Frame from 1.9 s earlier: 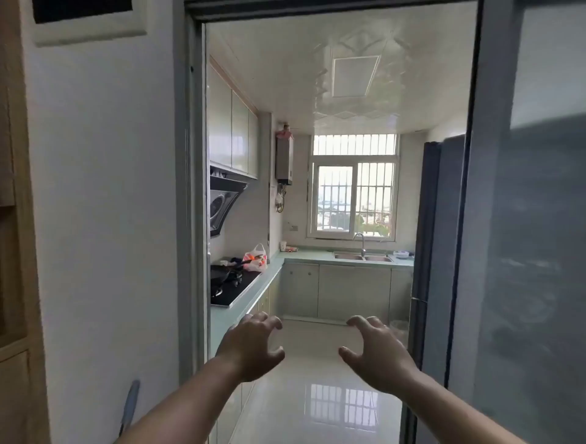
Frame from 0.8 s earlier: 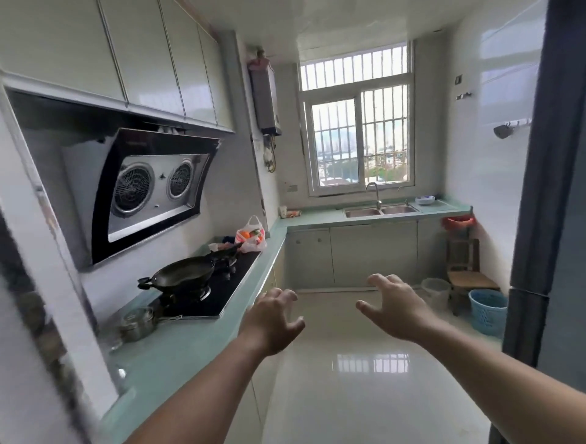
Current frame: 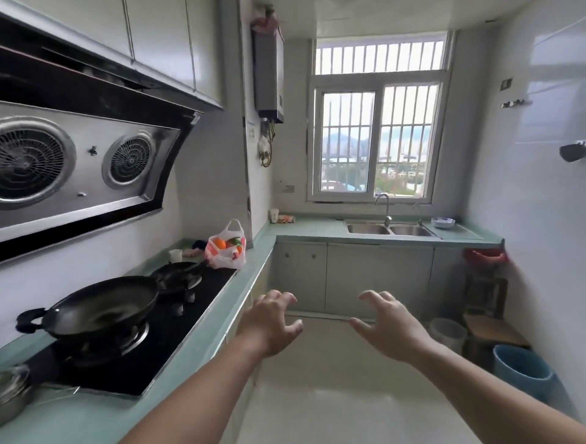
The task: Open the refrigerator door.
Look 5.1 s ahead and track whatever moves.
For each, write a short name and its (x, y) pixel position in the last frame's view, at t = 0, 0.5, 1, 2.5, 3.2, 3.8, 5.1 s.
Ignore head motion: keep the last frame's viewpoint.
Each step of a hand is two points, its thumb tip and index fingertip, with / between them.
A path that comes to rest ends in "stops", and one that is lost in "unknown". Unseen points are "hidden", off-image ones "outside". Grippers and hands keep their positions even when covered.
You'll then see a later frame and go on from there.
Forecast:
left hand: (303, 318)/(296, 297) (355, 262)/(351, 253) (432, 244)/(431, 237) outside outside outside (575, 252)/outside
right hand: (349, 317)/(356, 294) (386, 262)/(392, 255) (454, 245)/(463, 240) outside outside outside (522, 216)/(515, 216)

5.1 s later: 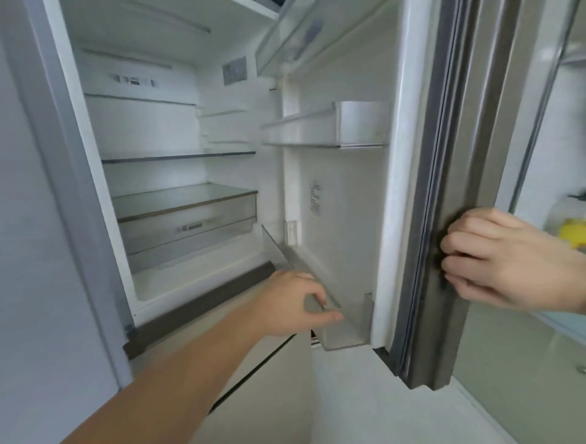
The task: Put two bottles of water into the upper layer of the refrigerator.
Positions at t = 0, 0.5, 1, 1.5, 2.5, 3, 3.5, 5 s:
upper refrigerator door: (385, 174) (409, 154) (397, 143) (383, 150) (463, 179) hidden hidden hidden
left hand: (342, 314)/(326, 306) (392, 259)/(394, 256) (391, 231)/(399, 233) (391, 227)/(400, 230) outside outside unknown
right hand: (445, 262)/(457, 260) (450, 271)/(446, 274) (442, 240)/(437, 236) (437, 230)/(432, 224) outside unknown

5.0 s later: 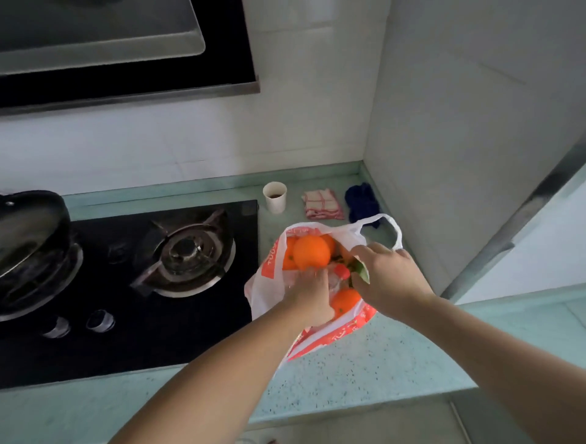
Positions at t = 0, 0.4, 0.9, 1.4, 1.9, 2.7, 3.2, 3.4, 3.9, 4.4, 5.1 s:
water bottle with red label: (320, 288) (300, 310) (277, 296) (266, 291) (254, 282) (279, 278) (299, 240) (308, 258) (327, 295) outside hidden
clear water bottle with red cap: hidden hidden (308, 280) (307, 291) (320, 275) (345, 246) (346, 224) (352, 241) (426, 338) hidden hidden
white and red plastic bag: (319, 288) (322, 291) (319, 299) (320, 298) (339, 283) (314, 285) (314, 285) (314, 285) (314, 285) (314, 285) hidden
left hand: (335, 309)/(331, 273) (316, 310)/(307, 280) (293, 288)/(275, 254) (280, 287)/(266, 254) (267, 284)/(249, 247) (295, 287)/(287, 242) (304, 211)/(306, 213) (306, 217)/(328, 235) (343, 235)/(359, 247) unknown
right hand: (351, 265)/(349, 254) (330, 261)/(323, 256) (314, 290)/(314, 273) (305, 299)/(304, 275) (331, 298)/(318, 273) (329, 264)/(331, 220) (337, 190)/(326, 209) (351, 207)/(329, 235) (423, 290)/(395, 296) unknown

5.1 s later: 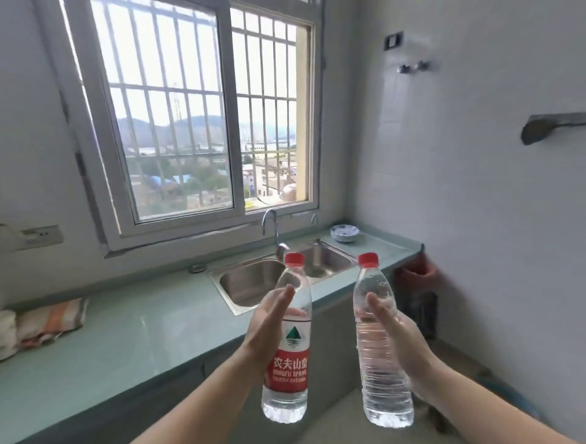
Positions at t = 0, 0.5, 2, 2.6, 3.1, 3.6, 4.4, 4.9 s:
water bottle with red label: (288, 339) (513, 321) hidden hidden hidden hidden hidden hidden
clear water bottle with red cap: (380, 341) outside hidden hidden hidden hidden hidden hidden
left hand: (297, 295)/(296, 292) (539, 272)/(519, 282) unknown
right hand: (366, 302)/(357, 318) outside unknown

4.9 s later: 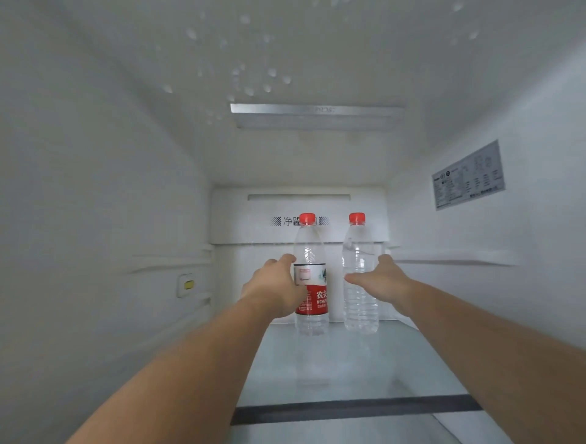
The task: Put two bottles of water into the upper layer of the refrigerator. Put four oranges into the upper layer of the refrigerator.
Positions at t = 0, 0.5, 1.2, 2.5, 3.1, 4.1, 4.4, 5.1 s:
left hand: (306, 282)/(292, 256) (279, 336)/(285, 302) unknown
right hand: (349, 277)/(378, 262) (303, 321)/(327, 302) unknown

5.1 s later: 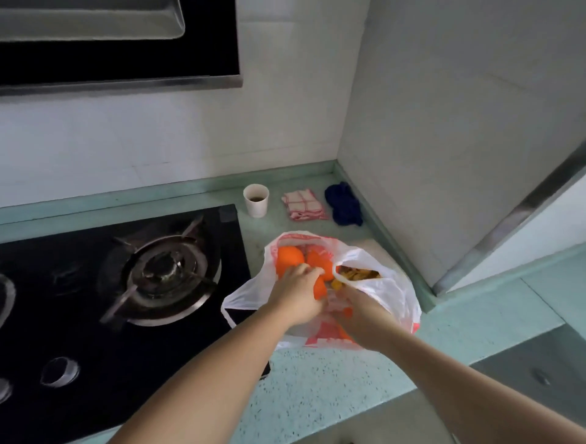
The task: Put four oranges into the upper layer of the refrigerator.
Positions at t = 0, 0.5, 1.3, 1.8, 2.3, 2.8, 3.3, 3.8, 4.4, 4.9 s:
orange: (312, 287) (315, 291) (296, 256) (329, 307) outside hidden hidden hidden hidden hidden
orange: (348, 320) (358, 323) (369, 256) (463, 311) outside hidden hidden hidden hidden hidden
white and red plastic bag: (334, 295) (337, 303) (344, 304) (344, 304) (344, 304) hidden hidden hidden hidden hidden
left hand: (326, 295)/(325, 273) (320, 297)/(322, 282) (321, 248)/(310, 237) (365, 287)/(346, 278) outside unknown
right hand: (331, 310)/(327, 303) (339, 322)/(336, 312) (352, 225)/(355, 233) (426, 269)/(434, 275) outside unknown

